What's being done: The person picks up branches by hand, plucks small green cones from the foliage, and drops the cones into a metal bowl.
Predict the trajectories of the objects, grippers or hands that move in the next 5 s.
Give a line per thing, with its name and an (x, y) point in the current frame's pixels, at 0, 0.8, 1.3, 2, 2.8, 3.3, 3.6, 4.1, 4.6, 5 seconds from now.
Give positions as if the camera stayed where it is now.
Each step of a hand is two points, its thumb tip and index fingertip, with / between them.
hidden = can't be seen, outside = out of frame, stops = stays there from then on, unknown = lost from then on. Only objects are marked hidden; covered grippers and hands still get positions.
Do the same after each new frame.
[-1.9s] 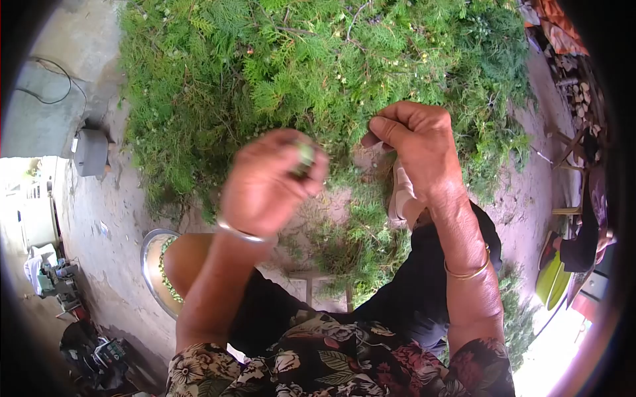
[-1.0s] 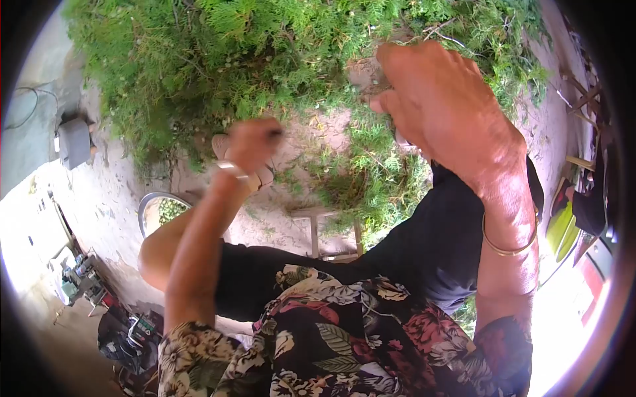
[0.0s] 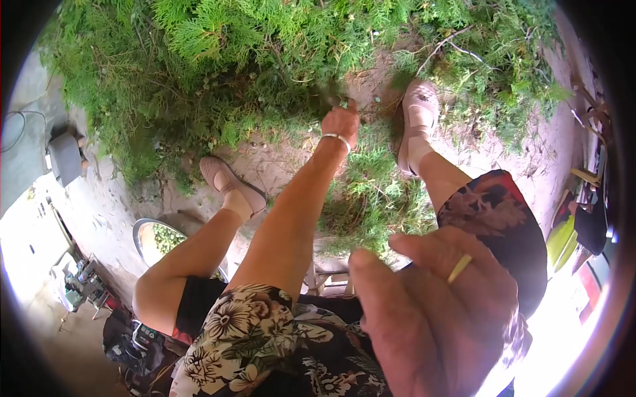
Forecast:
small green cypress sprig: (336, 99) (277, 166) (150, 298) (160, 245) (157, 253) (155, 291) (169, 304) (180, 275) (195, 241) hidden
few small green cones: hidden hidden hidden hidden hidden (142, 305) (159, 315) (171, 294) (129, 269) hidden
left hand: (346, 118)/(348, 107) (240, 162)/(276, 133) (98, 259)/(137, 274) (64, 238)/(101, 207) (143, 294)/(129, 217) (115, 298)/(134, 263) (125, 290)/(149, 286) (145, 271)/(162, 260) (95, 252)/(111, 240) (126, 256)/(123, 245)
right hand: (396, 280)/(382, 265) (421, 340)/(412, 326) outside/(164, 388) (186, 268)/(212, 286) (189, 261)/(216, 270) (197, 314)/(219, 318) (198, 321)/(219, 324) (204, 289)/(232, 293) (243, 287)/(262, 285) (350, 240)/(363, 223)

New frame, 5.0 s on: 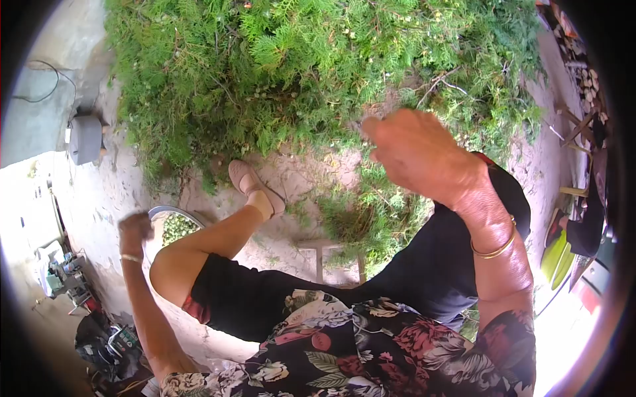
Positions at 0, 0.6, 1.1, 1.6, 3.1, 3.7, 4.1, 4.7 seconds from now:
leafy cypress branch with cones: hidden hidden hidden hidden (339, 136) (253, 86) (283, 76) (270, 96)
left hand: (146, 222)/(145, 212) (334, 145)/(338, 140) (362, 141)/(362, 139) (376, 148)/(378, 142) (332, 146)/(334, 141) (252, 100)/(278, 110) (223, 73)/(240, 75) (242, 86)/(247, 99)
right hand: (383, 160)/(390, 147) (390, 219)/(383, 200) (406, 203)/(399, 182) (407, 204)/(395, 180) (382, 199)/(376, 176) (322, 123)/(320, 88) (286, 91)/(308, 96) (278, 104)/(295, 105)

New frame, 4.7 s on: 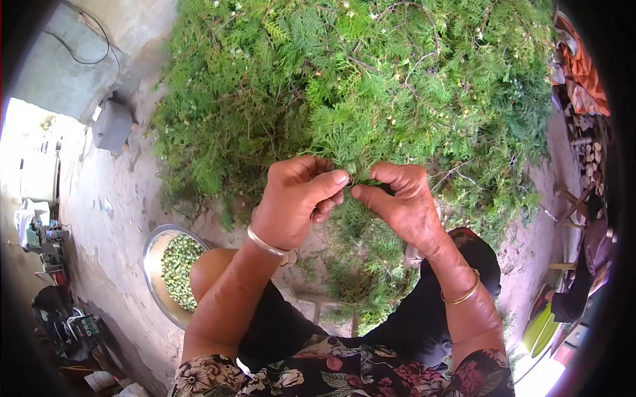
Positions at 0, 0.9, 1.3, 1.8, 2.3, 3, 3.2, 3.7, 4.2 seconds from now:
leafy cypress branch with cones: (355, 184) (351, 190) (358, 204) (386, 191) (393, 197) (377, 209) (375, 216) (381, 181) (378, 174)
handful of green cones: hidden hidden (304, 158) (319, 182) (330, 191) hidden hidden hidden hidden
left hand: (340, 171)/(337, 180) (341, 182)/(337, 170) (300, 150)/(311, 151) (314, 143)/(342, 150) (355, 174)/(360, 170) (378, 215)/(371, 214) (373, 201)/(373, 198) (343, 165)/(340, 165) (381, 194)/(361, 189)
right hand: (358, 190)/(369, 194) (360, 193)/(373, 199) (363, 179)/(360, 186) (420, 135)/(406, 142) (396, 157)/(401, 169) (398, 167)/(384, 167) (372, 199)/(373, 185) (397, 163)/(395, 168) (398, 156)/(394, 162)

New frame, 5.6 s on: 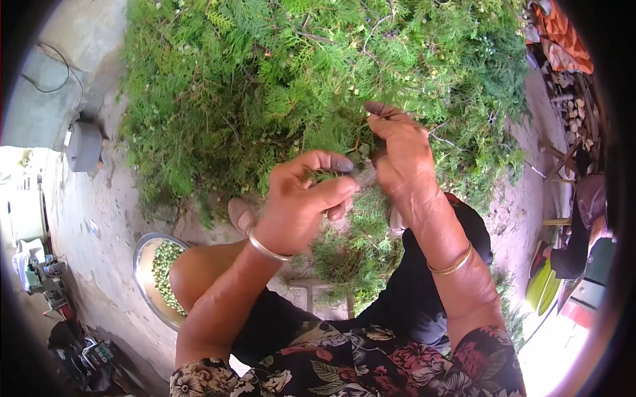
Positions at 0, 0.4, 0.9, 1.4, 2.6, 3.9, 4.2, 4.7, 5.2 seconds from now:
leafy cypress branch with cones: (350, 137) (333, 158) (328, 169) (335, 159) (344, 146) (336, 146) (341, 158) (348, 147) (331, 141)
handful of green cones: hidden hidden hidden (296, 162) hidden hidden hidden (312, 199) (310, 198)
left hand: (346, 185)/(346, 171) (313, 170)/(314, 143) (308, 170)/(306, 146) (291, 158)/(299, 130) (329, 167)/(320, 160) (323, 173)/(317, 180) (325, 179)/(315, 190) (323, 194)/(337, 181) (325, 164)/(314, 159)
right hand: (375, 116)/(366, 105) (331, 148)/(331, 148) (323, 164)/(326, 167) (323, 149)/(323, 161) (360, 122)/(355, 125) (329, 143)/(330, 144) (325, 153)/(330, 165) (364, 112)/(358, 118) (349, 119)/(344, 124)

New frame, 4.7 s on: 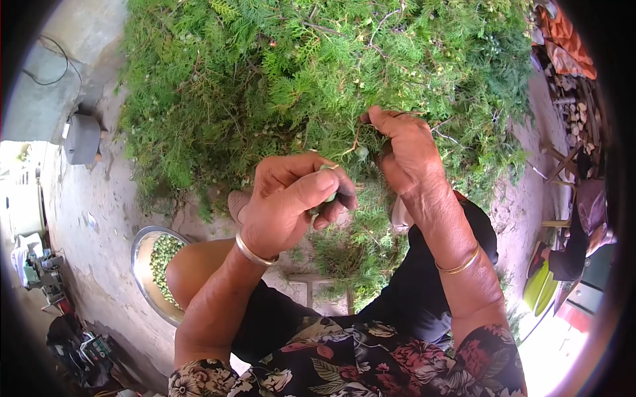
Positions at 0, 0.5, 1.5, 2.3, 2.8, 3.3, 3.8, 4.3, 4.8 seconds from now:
leafy cypress branch with cones: (358, 141) (341, 134) (353, 120) (346, 132) (350, 135) (366, 120) (369, 134) (346, 137) (343, 139)
handful of green cones: (324, 194) (321, 192) (317, 190) hidden hidden (329, 193) (331, 183) (321, 179) (306, 168)
left hand: (336, 188)/(350, 175) (335, 157)/(323, 151) (326, 180)/(329, 168) (356, 175)/(343, 160) (366, 167)/(353, 163) (334, 169)/(343, 173) (333, 155)/(341, 160) (329, 140)/(330, 154) (287, 124)/(322, 139)
right hand: (375, 105)/(368, 111) (361, 112)/(354, 116) (386, 106)/(377, 103) (379, 109)/(374, 110) (384, 111)/(375, 113) (399, 108)/(393, 103) (393, 99)/(383, 97) (340, 148)/(343, 148) (342, 137)/(338, 135)

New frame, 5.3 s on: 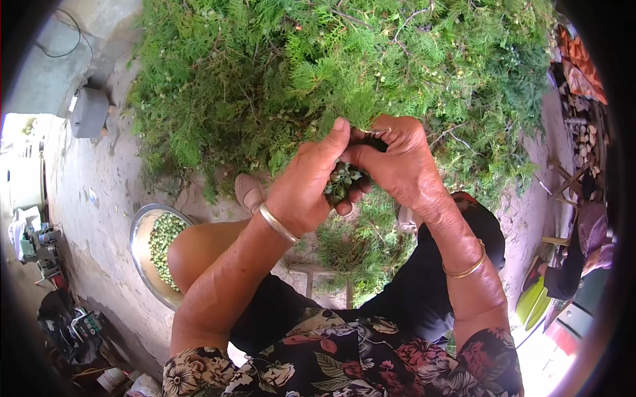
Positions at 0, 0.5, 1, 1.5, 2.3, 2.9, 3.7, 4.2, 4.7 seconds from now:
leafy cypress branch with cones: (360, 119) (358, 120) (367, 112) (380, 129) (327, 249) (314, 298) (381, 242) (313, 327) (319, 337)
handful of green cones: (341, 181) (335, 181) (319, 166) (134, 188) hidden hidden hidden hidden hidden
left hand: (339, 115)/(372, 146) (326, 120)/(356, 145) (324, 125)/(329, 137) (113, 161)/(130, 170) (130, 299)/(123, 297) (291, 364)/(274, 340) (289, 339)/(297, 334) (284, 331)/(292, 324) (290, 340)/(296, 337)
right hand: (347, 150)/(353, 152) (340, 154)/(347, 154) (362, 129)/(369, 133) (393, 102)/(387, 108) (344, 221)/(333, 223) (349, 279)/(324, 287) (399, 231)/(392, 234) (294, 338)/(294, 334) (317, 334)/(317, 338)

